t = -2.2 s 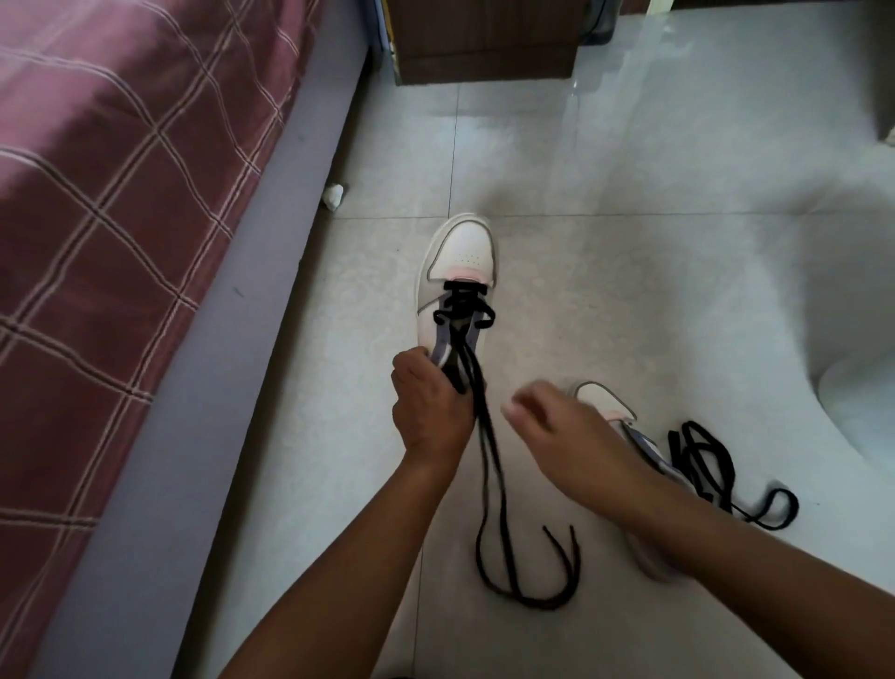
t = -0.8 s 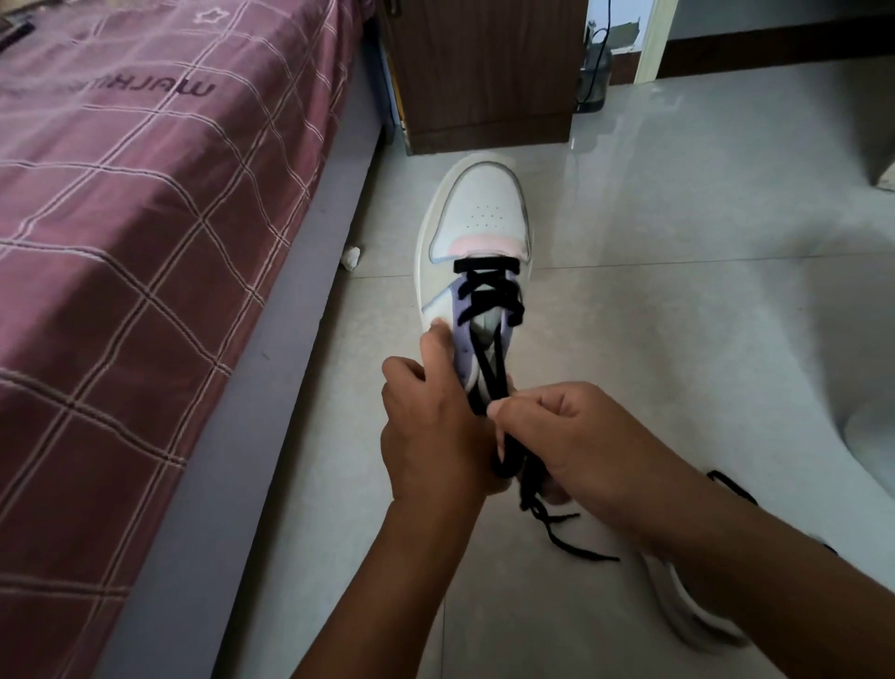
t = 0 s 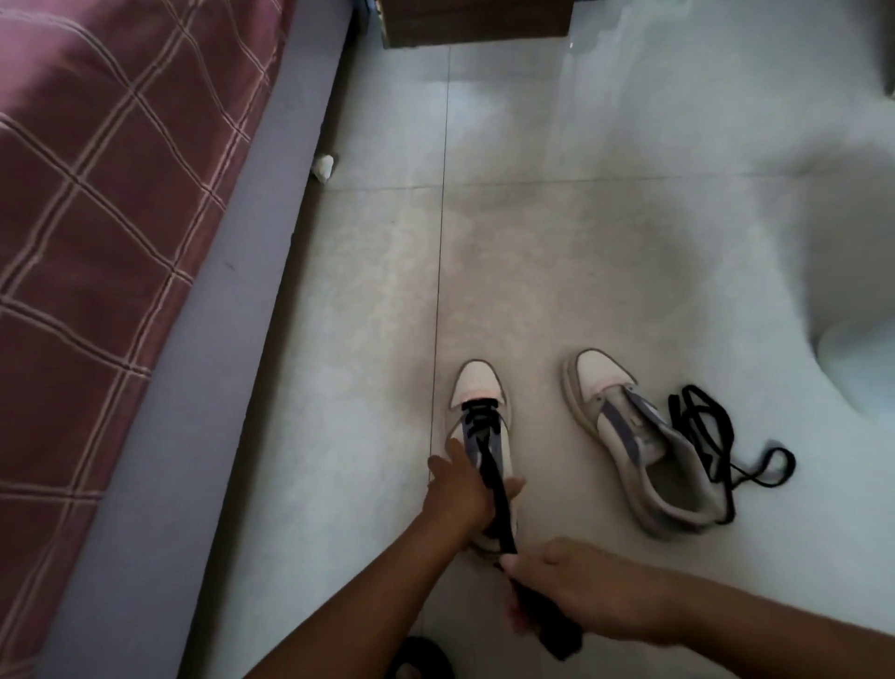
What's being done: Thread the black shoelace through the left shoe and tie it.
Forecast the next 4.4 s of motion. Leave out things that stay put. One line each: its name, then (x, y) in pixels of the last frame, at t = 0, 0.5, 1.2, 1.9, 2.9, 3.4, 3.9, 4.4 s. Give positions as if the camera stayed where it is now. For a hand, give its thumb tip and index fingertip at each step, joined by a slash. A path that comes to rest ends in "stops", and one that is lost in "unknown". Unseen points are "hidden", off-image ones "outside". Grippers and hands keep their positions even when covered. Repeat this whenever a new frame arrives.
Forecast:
white and purple sneaker: (481, 437) (485, 471) (487, 474) (492, 475) (487, 486) (496, 498) (494, 490) (496, 475)
black shoelace: (494, 483) (499, 474) (500, 474) (503, 474) (498, 489) (507, 496) (503, 490) (510, 484)
left hand: (519, 482)/(455, 442) (489, 432)/(485, 424) (487, 431)/(483, 435) (482, 425)/(484, 431) (490, 441)/(488, 448) (498, 453)/(493, 456) (500, 459)/(493, 462) (493, 488)/(454, 447)
right hand: (503, 546)/(532, 598) (490, 429)/(498, 430) (494, 431)/(493, 426) (495, 431)/(498, 439) (504, 458)/(507, 458) (512, 460)/(513, 463) (510, 456)/(509, 460) (503, 493)/(515, 441)

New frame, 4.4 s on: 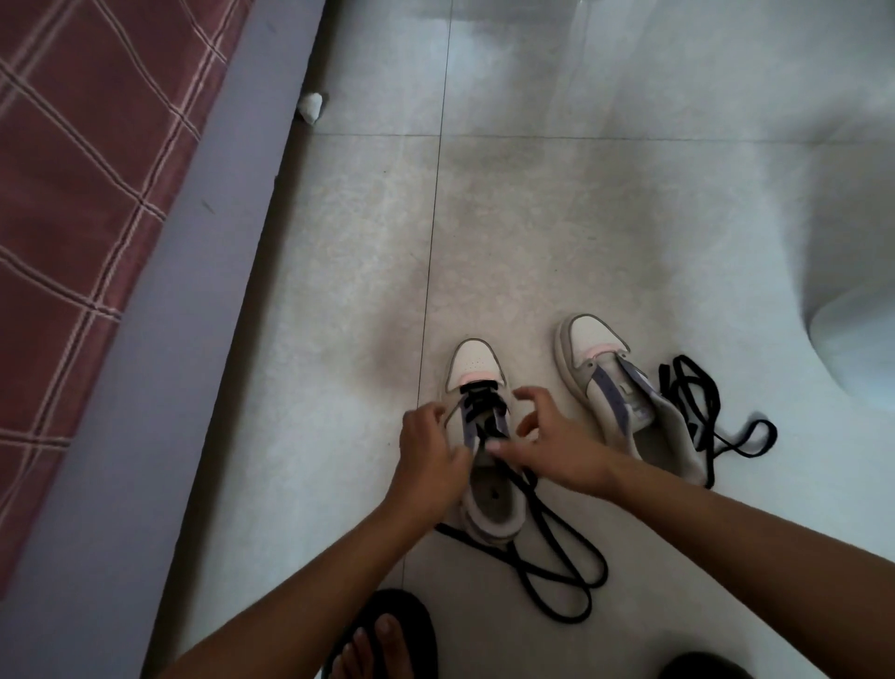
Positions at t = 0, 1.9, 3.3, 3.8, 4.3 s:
white and purple sneaker: (482, 437) (480, 370) (478, 402) (478, 402) (463, 368)
black shoelace: (496, 445) (495, 413) hidden hidden (488, 365)
left hand: (479, 449)/(442, 408) (495, 398)/(466, 367) unknown
right hand: (489, 453)/(504, 403) (500, 453)/(475, 488) unknown

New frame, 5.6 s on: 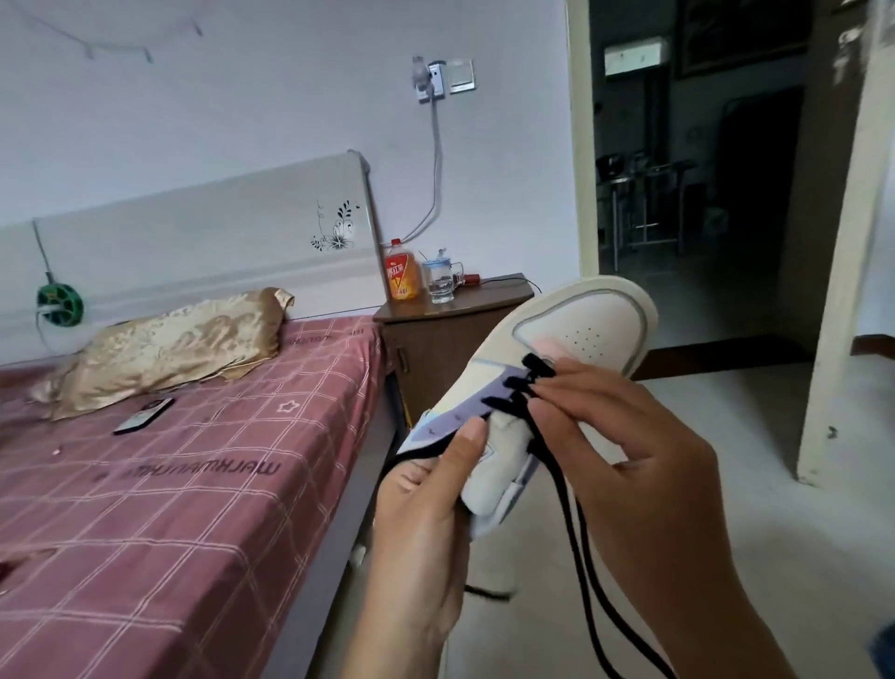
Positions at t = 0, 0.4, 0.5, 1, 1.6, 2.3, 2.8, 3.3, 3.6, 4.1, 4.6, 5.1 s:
white and purple sneaker: (520, 385) (485, 436) (475, 445) (455, 434) (455, 435) (478, 496) (470, 482) (459, 476) (458, 469) (464, 515) (461, 531) (458, 549)
black shoelace: (529, 399) (468, 450) (463, 460) (467, 466) (466, 465) (494, 519) (480, 497) (466, 494) (480, 482) (487, 554) (484, 628) (477, 627)
left hand: (485, 440)/(517, 442) (434, 473)/(464, 461) (417, 475)/(454, 458) (442, 510)/(440, 548) (438, 514)/(447, 490) (463, 538)/(474, 539) (449, 528)/(458, 516) (432, 521)/(432, 526) (463, 515)/(463, 563) (453, 560)/(466, 564) (459, 571)/(475, 565) (457, 583)/(473, 575)
right hand: (533, 414)/(528, 391) (489, 475)/(482, 442) (482, 478)/(482, 438) (483, 516)/(494, 527) (472, 498)/(474, 495) (490, 548)/(495, 547) (479, 531)/(482, 515) (481, 535)/(482, 523) (478, 518)/(473, 510) (476, 559)/(502, 534) (453, 588)/(473, 519) (462, 597)/(471, 586)

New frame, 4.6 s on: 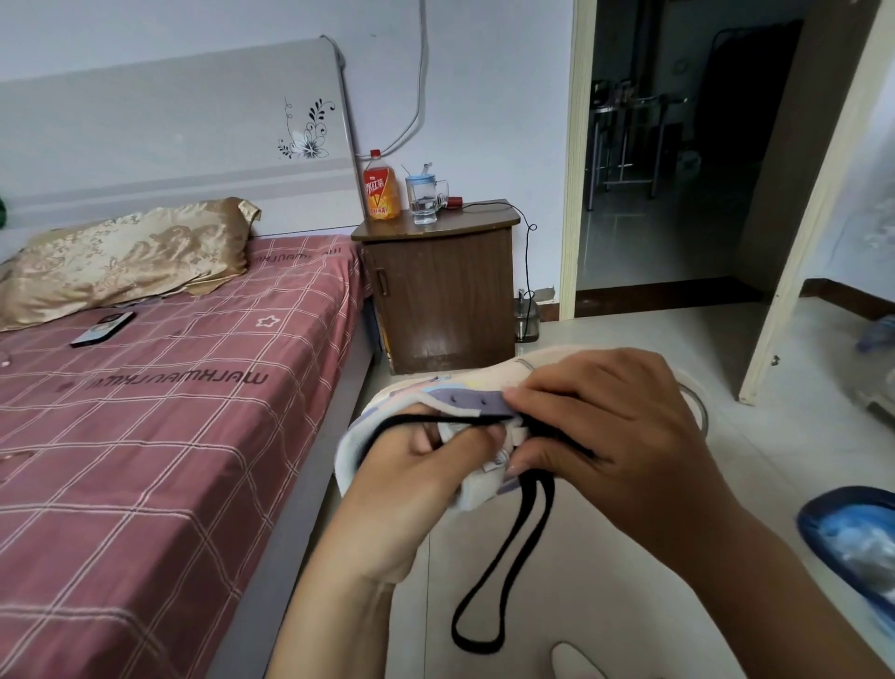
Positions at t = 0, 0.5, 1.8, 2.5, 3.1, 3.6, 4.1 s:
white and purple sneaker: (489, 409) (481, 429) (510, 649) (531, 666) (514, 586) (532, 620) (479, 652)
black shoelace: (531, 476) (520, 478) (486, 611) (514, 640) (508, 586) (517, 599) (504, 559)
left hand: (503, 433)/(523, 424) (497, 446)/(511, 439) (475, 552)/(473, 571) (496, 571)/(488, 588) (490, 547)/(482, 551) (499, 558)/(495, 549) (479, 561)/(462, 572)
right hand: (505, 441)/(514, 389) (508, 453)/(510, 447) (499, 554)/(519, 556) (504, 621)/(505, 584) (498, 501)/(493, 490) (487, 518)/(486, 518) (591, 455)/(579, 450)

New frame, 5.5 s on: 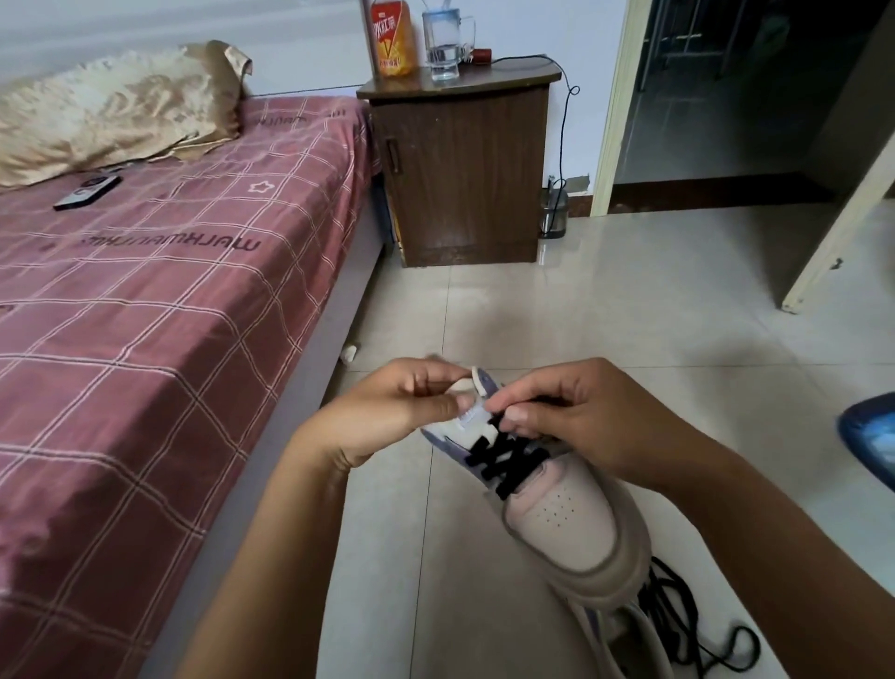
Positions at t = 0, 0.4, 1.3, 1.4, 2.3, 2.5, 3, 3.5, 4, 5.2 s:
white and purple sneaker: (531, 483) (533, 469) (537, 476) (529, 456) (498, 386) (494, 377) (465, 276) (470, 257) (438, 246) (464, 168)
black shoelace: (506, 455) (508, 428) (517, 441) (514, 425) (520, 369) (523, 358) (467, 294) (470, 272) (441, 271) (493, 244)
left hand: (465, 405)/(485, 397) (477, 360)/(497, 324) (488, 355)/(501, 326) (482, 348)/(491, 323) (478, 322)/(465, 287) (475, 313)/(464, 280) (429, 303)/(392, 269) (440, 299)/(393, 260) (402, 295)/(352, 264) (444, 267)/(360, 197)
right hand: (504, 413)/(486, 408) (522, 386)/(513, 395) (509, 398)/(504, 406) (508, 393)/(496, 392) (509, 373)/(506, 337) (511, 355)/(510, 339) (539, 504)/(536, 495) (489, 326)/(494, 335) (516, 495)/(543, 494) (514, 317)/(535, 330)

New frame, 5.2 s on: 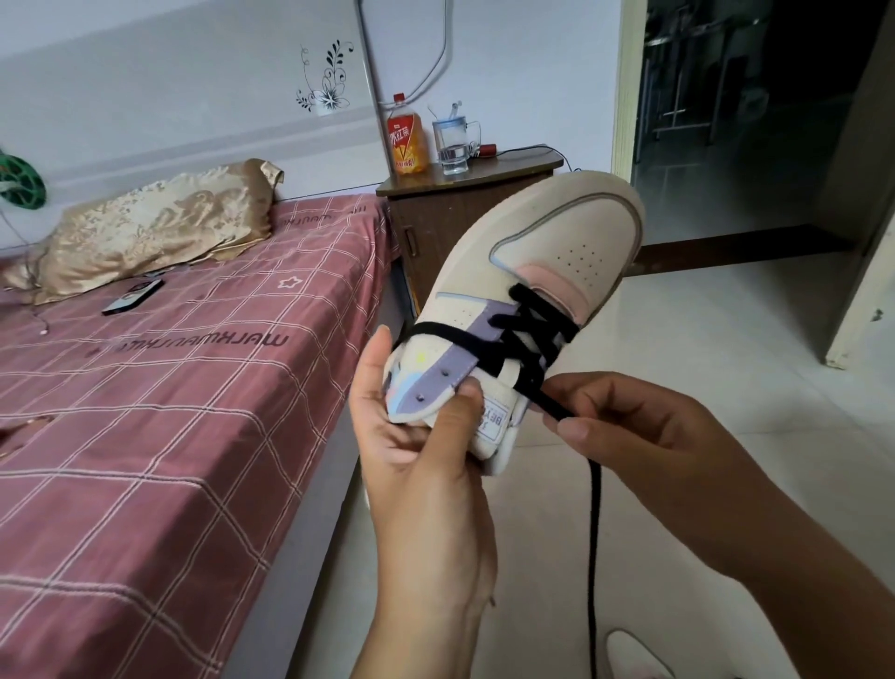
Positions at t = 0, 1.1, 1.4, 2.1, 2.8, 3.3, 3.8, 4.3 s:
white and purple sneaker: (503, 322) (495, 428) (504, 662) outside outside stops
black shoelace: (526, 357) (507, 446) (512, 630) outside outside outside outside outside
left hand: (478, 386)/(389, 320) (492, 478)/(467, 444) outside/(507, 668) outside (413, 549)/(418, 600) (407, 520)/(416, 542) outside (398, 537)/(402, 571)
right hand: (556, 435)/(580, 449) (502, 477)/(521, 497) (526, 653)/outside outside (656, 519)/(666, 552) (712, 380)/(700, 401) (712, 408)/(700, 426) (604, 491)/(598, 499)

